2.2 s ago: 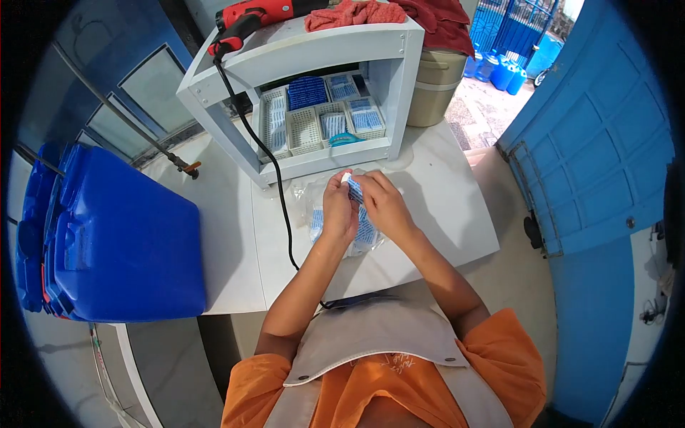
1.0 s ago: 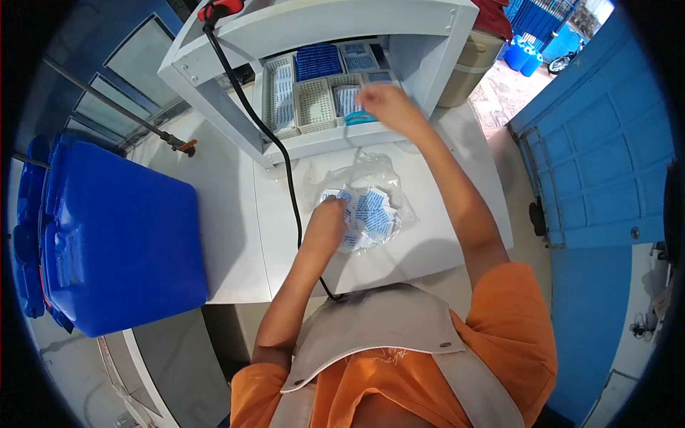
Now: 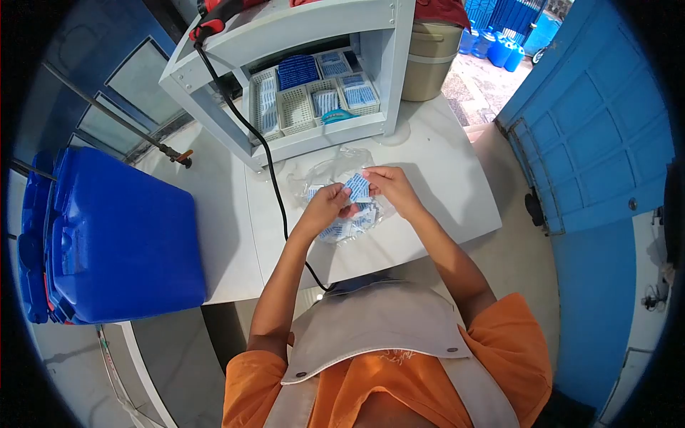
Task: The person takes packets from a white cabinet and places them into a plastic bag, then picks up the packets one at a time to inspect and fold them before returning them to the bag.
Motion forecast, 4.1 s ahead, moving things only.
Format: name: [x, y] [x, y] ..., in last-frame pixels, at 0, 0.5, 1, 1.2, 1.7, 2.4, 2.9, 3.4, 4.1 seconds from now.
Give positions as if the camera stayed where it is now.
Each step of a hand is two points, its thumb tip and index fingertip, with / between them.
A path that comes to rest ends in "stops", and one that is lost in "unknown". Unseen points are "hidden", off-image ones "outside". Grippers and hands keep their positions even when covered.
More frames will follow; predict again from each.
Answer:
stack of blue-and-white packets: [358, 187] [344, 180] [354, 172] [353, 175] [342, 182] [333, 183] [346, 188] [350, 194] [345, 186]
left hand: [352, 186]/[356, 196] [344, 181]/[354, 184] [352, 177]/[363, 175] [352, 174]/[361, 171] [340, 179]/[339, 177] [333, 181]/[333, 173] [344, 189]/[342, 184] [350, 193]/[348, 187] [340, 185]/[343, 181]
right hand: [367, 172]/[361, 172] [392, 152]/[388, 150] [369, 158]/[374, 143] [362, 169]/[357, 150] [360, 169]/[357, 155] [353, 188]/[354, 179] [361, 190]/[362, 187] [357, 202]/[351, 200] [358, 186]/[357, 190]

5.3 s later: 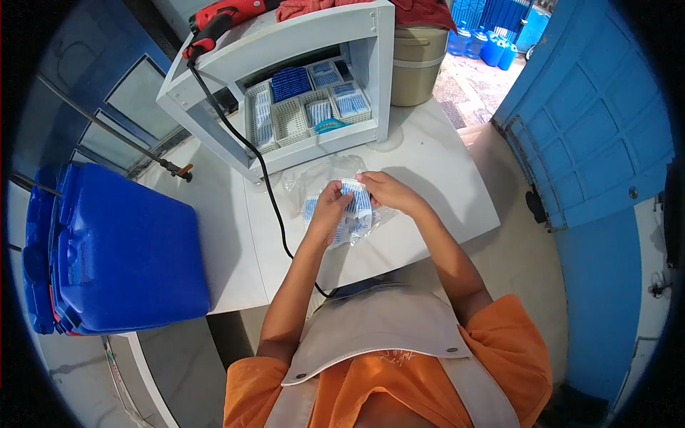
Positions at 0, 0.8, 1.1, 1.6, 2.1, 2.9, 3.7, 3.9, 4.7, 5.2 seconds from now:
stack of blue-and-white packets: [354, 195] [343, 182] [345, 181] [347, 181] [368, 180] [342, 186] [346, 183] [341, 177] hidden hidden
left hand: [354, 191]/[355, 186] [338, 182]/[339, 175] [336, 182]/[339, 175] [335, 173]/[336, 174] [325, 175]/[326, 170] [339, 171]/[342, 167] [337, 165]/[340, 170] [325, 161]/[334, 165] [329, 210]/[333, 202] [333, 187]/[325, 182]
right hand: [360, 178]/[362, 189] [357, 183]/[358, 163] [355, 184]/[355, 174] [357, 179]/[360, 163] [375, 172]/[373, 169] [354, 191]/[355, 180] [359, 185]/[353, 169] [353, 174]/[349, 166] [319, 75]/[323, 73] [354, 208]/[357, 201]

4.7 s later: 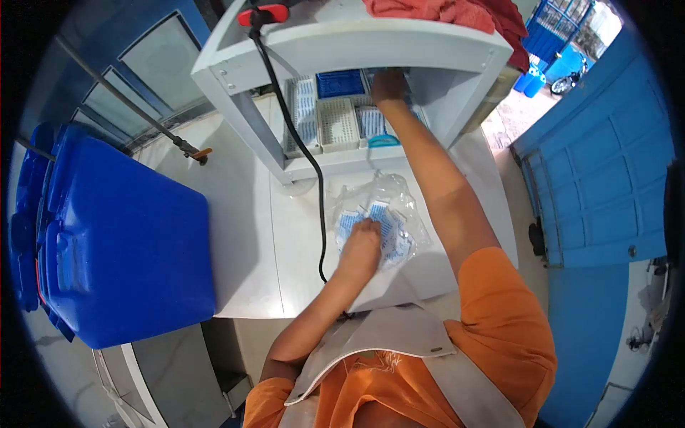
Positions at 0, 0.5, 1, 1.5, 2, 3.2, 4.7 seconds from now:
stack of blue-and-white packets: hidden hidden [387, 223] [403, 212] [400, 209] [401, 206] hidden
left hand: [373, 237]/[378, 229] [378, 211]/[370, 203] [386, 220]/[383, 210] [394, 204]/[385, 194] [398, 209]/[395, 195] [392, 199]/[393, 178] [368, 231]/[368, 218]
right hand: [378, 78]/[381, 77] [395, 235]/[399, 228] [399, 222]/[400, 217] [419, 211]/[417, 205] [422, 208]/[419, 196] [418, 222]/[414, 200] [384, 135]/[381, 137]

